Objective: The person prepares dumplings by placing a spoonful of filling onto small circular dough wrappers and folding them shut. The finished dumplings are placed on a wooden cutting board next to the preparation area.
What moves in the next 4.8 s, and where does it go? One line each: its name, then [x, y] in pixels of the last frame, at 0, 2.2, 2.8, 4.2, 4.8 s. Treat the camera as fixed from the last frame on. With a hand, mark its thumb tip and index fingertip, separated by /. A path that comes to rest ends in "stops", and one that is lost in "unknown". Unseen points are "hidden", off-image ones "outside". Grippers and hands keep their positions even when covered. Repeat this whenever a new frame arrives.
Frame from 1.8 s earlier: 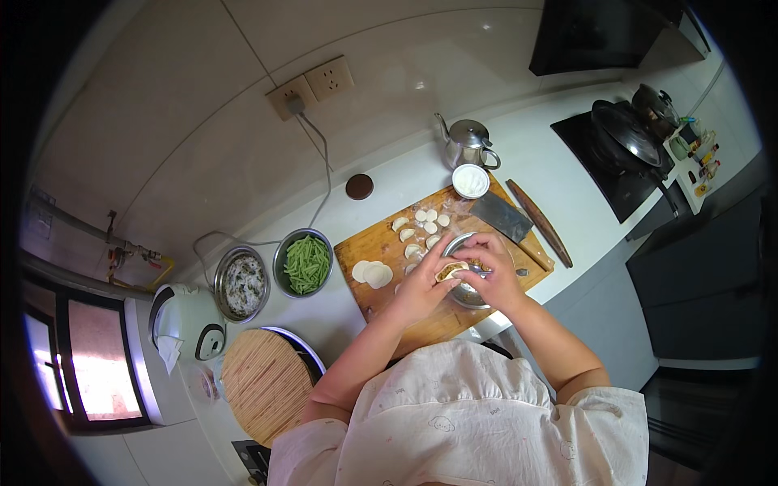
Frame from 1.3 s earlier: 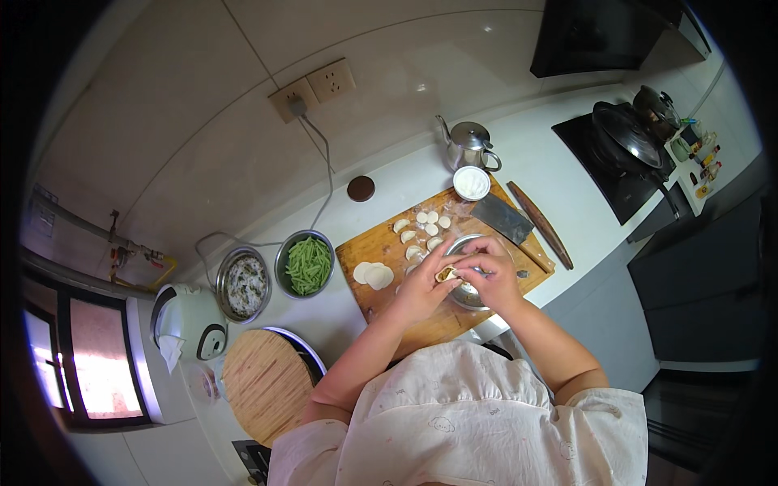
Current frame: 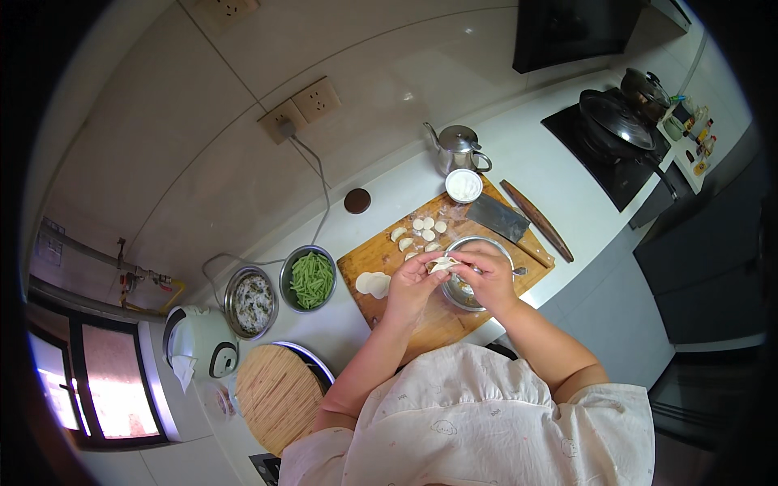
left hand: [443, 270]/[441, 251] [449, 278]/[453, 263] [448, 280]/[452, 259] [437, 271]/[446, 257] [436, 269]/[445, 256]

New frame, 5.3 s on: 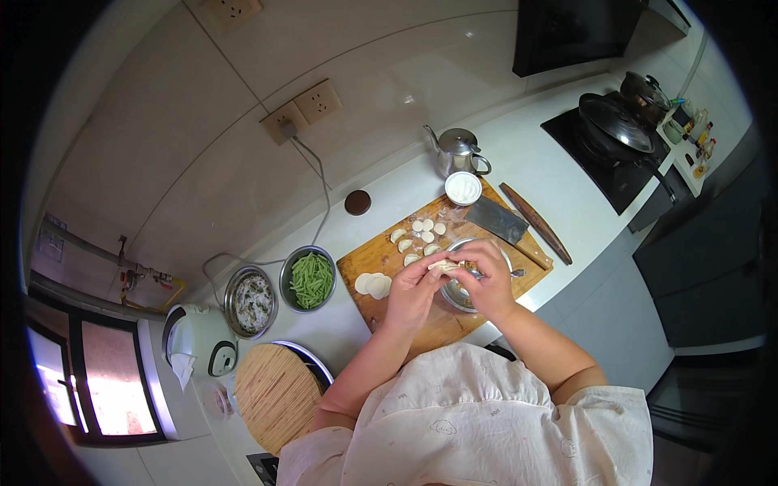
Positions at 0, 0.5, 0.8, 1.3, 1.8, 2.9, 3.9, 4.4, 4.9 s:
crescent-shaped dumpling: [441, 266] [446, 269] [447, 270] [447, 271] [450, 273] [450, 291] [446, 267] [441, 262] [441, 262]
left hand: [437, 269]/[444, 253] [439, 272]/[445, 251] [442, 279]/[442, 247] [453, 282]/[454, 256] [456, 283]/[459, 260] [453, 285]/[459, 273] [445, 267]/[449, 248] stops

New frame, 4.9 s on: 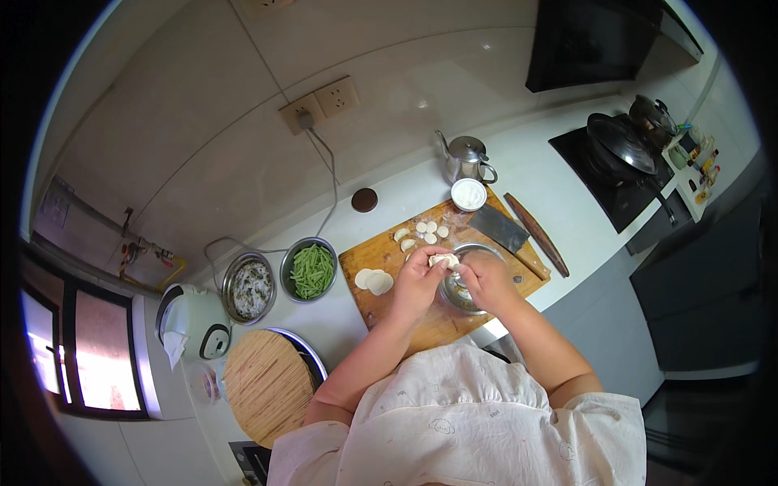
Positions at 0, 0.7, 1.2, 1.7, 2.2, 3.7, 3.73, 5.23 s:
crescent-shaped dumpling: [444, 260] [438, 258] [417, 287] [398, 250] hidden hidden hidden [385, 252]
round dough wrapper: [379, 282] [379, 282] [379, 282] [379, 282] [379, 282] [380, 282] [380, 282] [383, 325]
left hand: [446, 262]/[448, 246] [424, 256]/[437, 244] [405, 277]/[418, 273] [367, 316]/[365, 310] [357, 326]/[355, 320] [359, 330]/[358, 325] [359, 330]/[358, 325] [390, 328]/[382, 313]
right hand: [458, 268]/[464, 270] [447, 260]/[442, 239] [425, 291]/[416, 278] [406, 251]/[399, 245] [385, 259]/[380, 256] [376, 277]/[374, 275] [376, 277]/[374, 275] [386, 274]/[384, 271]

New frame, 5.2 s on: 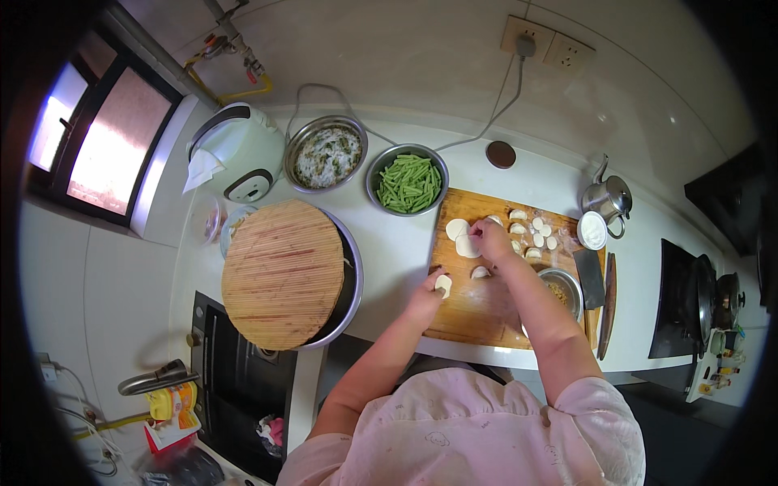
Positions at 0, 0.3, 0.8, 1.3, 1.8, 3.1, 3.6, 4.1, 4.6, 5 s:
round dough wrapper: [468, 247] [468, 247] [467, 245] [451, 272] [494, 275] [494, 301] [494, 301] [496, 302] [514, 301] [543, 300]
metal spoon: hidden hidden hidden [557, 317] [557, 317] [553, 312] [543, 324] [544, 328] [566, 310] [578, 317]
left hand: [442, 290]/[444, 270] [439, 287]/[439, 265] [439, 275]/[437, 265] [440, 259]/[460, 256] [498, 273]/[504, 262] [490, 292]/[494, 286] [490, 292]/[495, 286] [491, 295]/[496, 289] [513, 299]/[517, 288] [531, 290]/[544, 284]
right hand: [474, 238]/[474, 233] [472, 237]/[474, 233] [472, 239]/[472, 234] [483, 290]/[486, 279] [577, 329]/[586, 328] [565, 326]/[563, 321] [553, 338]/[552, 333] [555, 339]/[551, 335] [583, 318]/[574, 315] [594, 328]/[585, 322]

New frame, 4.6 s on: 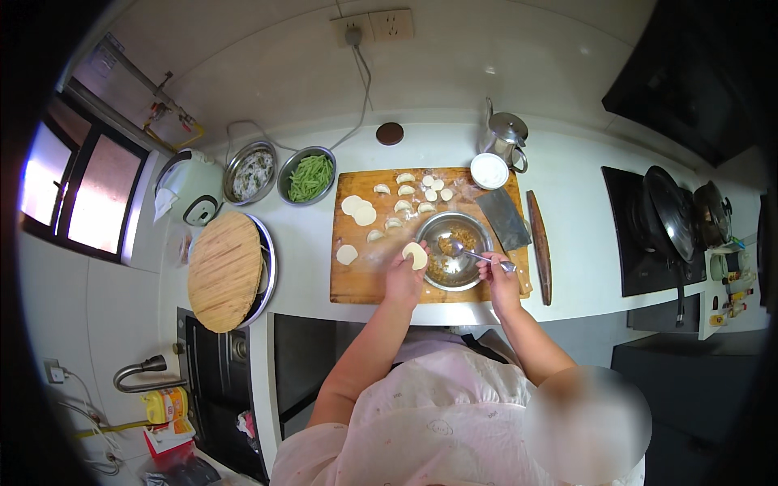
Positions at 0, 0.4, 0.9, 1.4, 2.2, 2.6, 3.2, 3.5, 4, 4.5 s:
round dough wrapper: [415, 255] [441, 247] [445, 242] [418, 237] [433, 248] [411, 248] [408, 255] [407, 255] [424, 251] [427, 244]
metal spoon: [478, 255] [483, 255] [464, 262] [458, 262] [473, 251] [477, 257] [461, 264] [467, 258] [462, 268] [445, 269]
left hand: [410, 253]/[415, 243] [423, 239]/[438, 231] [423, 231]/[447, 227] [393, 230]/[420, 224] [412, 232]/[438, 233] [389, 237]/[412, 235] [390, 247]/[409, 244] [390, 247]/[408, 244] [404, 242]/[422, 238] [399, 234]/[430, 231]
right hand: [494, 257]/[483, 256] [497, 261]/[487, 257] [474, 291]/[467, 279] [474, 294]/[466, 280] [501, 246]/[491, 251] [488, 260]/[485, 264] [471, 265]/[466, 268] [485, 254]/[478, 257] [468, 277]/[464, 272] [456, 303]/[445, 289]

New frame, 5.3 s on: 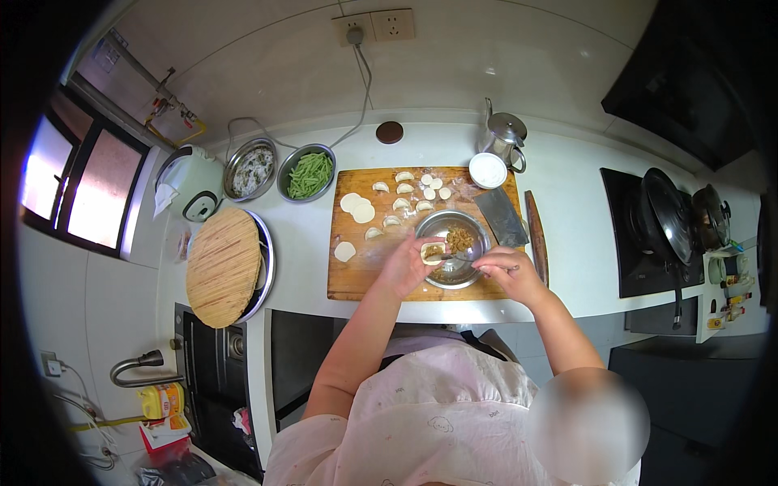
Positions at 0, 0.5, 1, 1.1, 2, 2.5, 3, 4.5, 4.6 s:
round dough wrapper: [433, 253] [402, 247] [403, 249] [404, 249] [428, 240] [416, 235] [430, 248] [429, 236] [432, 237]
metal spoon: [474, 261] [460, 260] [457, 265] [457, 269] [449, 260] [477, 256] [466, 251] [478, 253] [478, 253]
left hand: [409, 230]/[440, 237] [376, 240]/[400, 234] [378, 243]/[402, 236] [378, 243]/[402, 236] [402, 229]/[431, 226] [384, 227]/[417, 221] [404, 227]/[438, 233] [441, 246]/[434, 222] [445, 247]/[440, 223]
right hand: [484, 266]/[478, 266] [468, 263]/[464, 260] [464, 269]/[458, 269] [468, 268]/[461, 268] [464, 286]/[453, 276] [488, 267]/[481, 259] [486, 250]/[477, 251] [495, 267]/[499, 261] [490, 274]/[494, 270]

